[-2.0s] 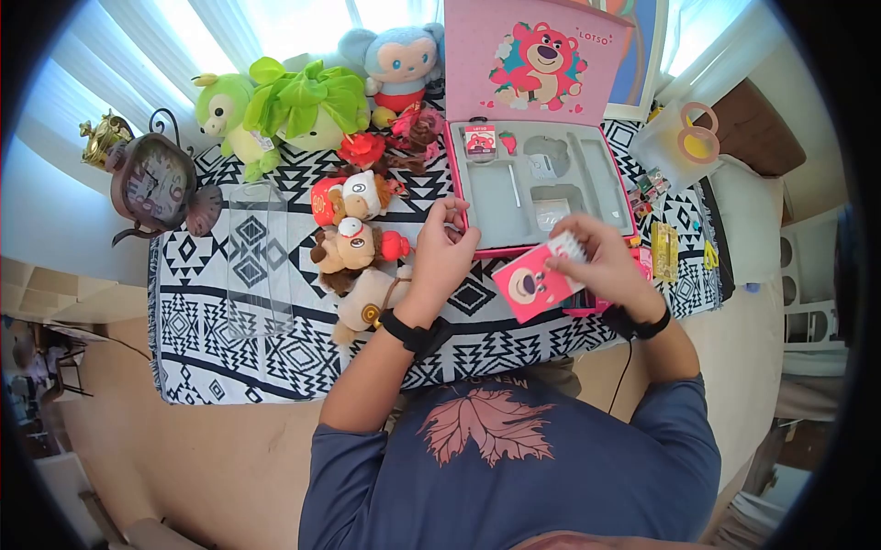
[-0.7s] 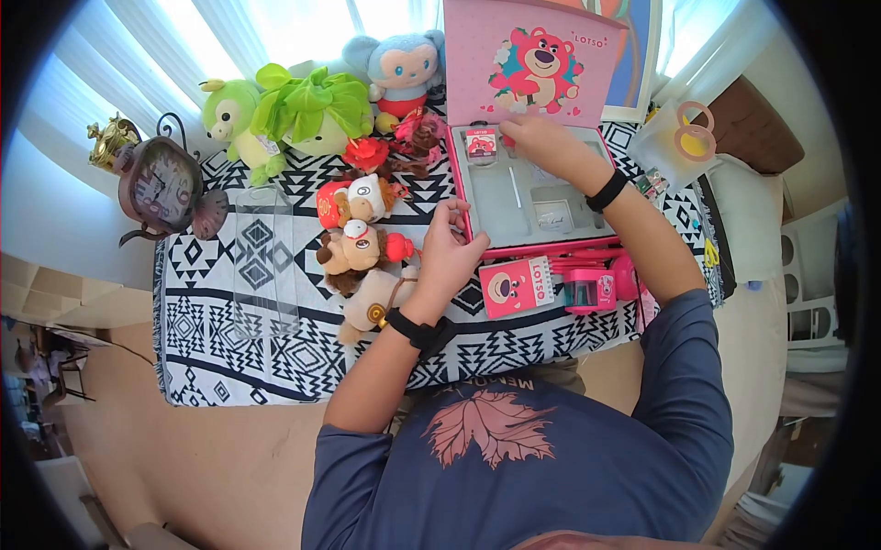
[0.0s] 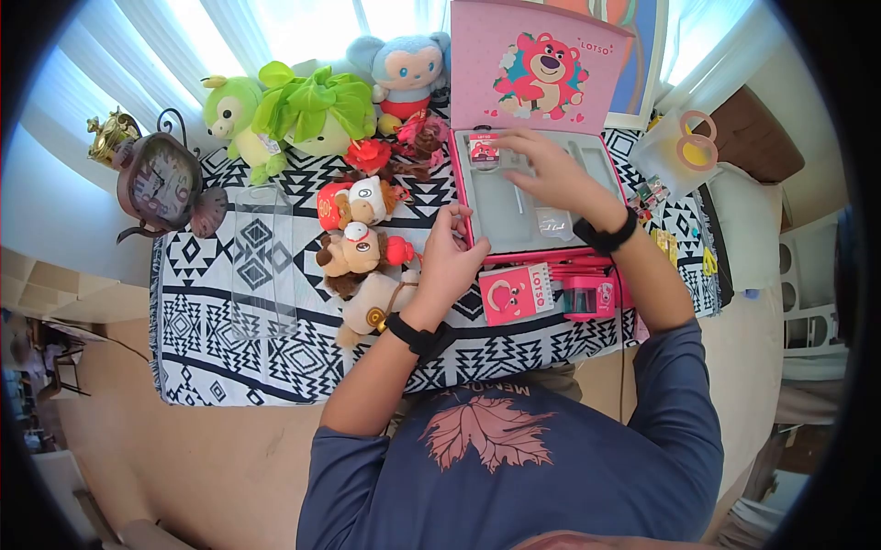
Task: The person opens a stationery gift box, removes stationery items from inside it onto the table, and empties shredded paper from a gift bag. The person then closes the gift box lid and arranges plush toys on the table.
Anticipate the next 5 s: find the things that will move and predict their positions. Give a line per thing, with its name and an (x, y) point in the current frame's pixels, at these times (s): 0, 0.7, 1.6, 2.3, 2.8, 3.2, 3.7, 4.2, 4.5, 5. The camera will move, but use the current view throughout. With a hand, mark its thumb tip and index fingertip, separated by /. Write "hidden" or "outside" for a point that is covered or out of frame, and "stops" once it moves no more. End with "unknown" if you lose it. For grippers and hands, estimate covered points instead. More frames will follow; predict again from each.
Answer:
small clear case with pink label: (483, 151) (481, 149) (491, 166) (445, 295) (443, 286) (445, 272) (456, 240) (457, 310) (461, 316) (431, 223)
bunch of small white sticks: hidden hidden hidden hidden hidden (439, 303) (440, 278) (444, 282) (447, 284) (451, 289)
left hand: (483, 242)/(469, 214) (485, 242)/(469, 218) (466, 257)/(449, 223) (471, 361)/(467, 349) (472, 349)/(468, 332) (471, 349)/(467, 331) (477, 345)/(469, 319) (420, 308)/(469, 292) (455, 306)/(473, 293) (481, 328)/(490, 317)
right hand: (509, 171)/(498, 149) (492, 166)/(476, 136) (497, 186)/(485, 153) (453, 313)/(440, 284) (453, 311)/(433, 271) (459, 292)/(431, 256) (468, 262)/(446, 222) (478, 339)/(454, 301) (483, 341)/(468, 302) (479, 236)/(462, 196)

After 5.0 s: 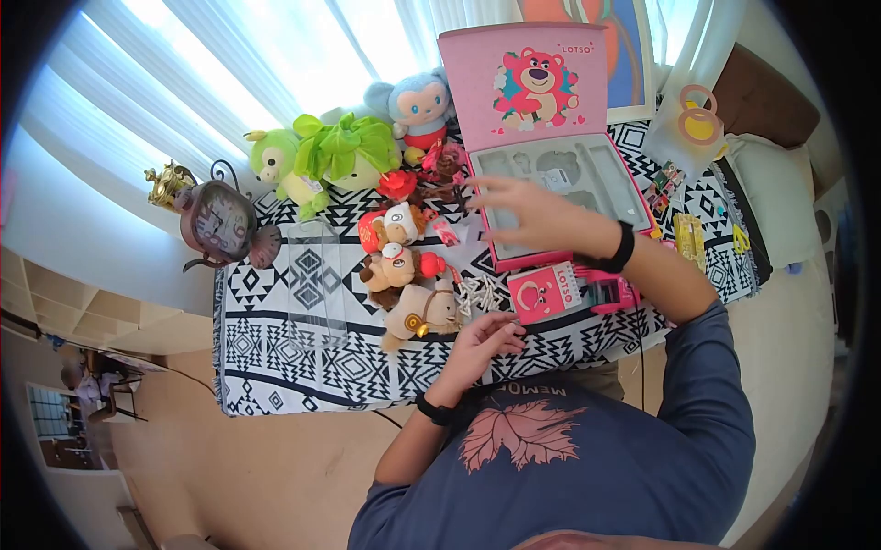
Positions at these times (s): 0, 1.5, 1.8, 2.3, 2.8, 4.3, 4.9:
pink Lotso gift box with hinged lid: (540, 143) (565, 198) (568, 198) (595, 206) stops
light blue monkey plush with red shorts: (418, 110) (418, 110) (418, 110) (418, 110) (418, 110) (434, 107) (482, 123)
blue penguin plush: hidden (502, 94) (502, 94) (502, 94) (502, 94) (496, 97) (572, 115)
right hand: (492, 240)/(472, 208) (597, 251)/(585, 198) (594, 247)/(578, 199) (597, 242)/(575, 214) (599, 241)/(572, 203) (505, 110)/(513, 73) (610, 81)/(604, 81)

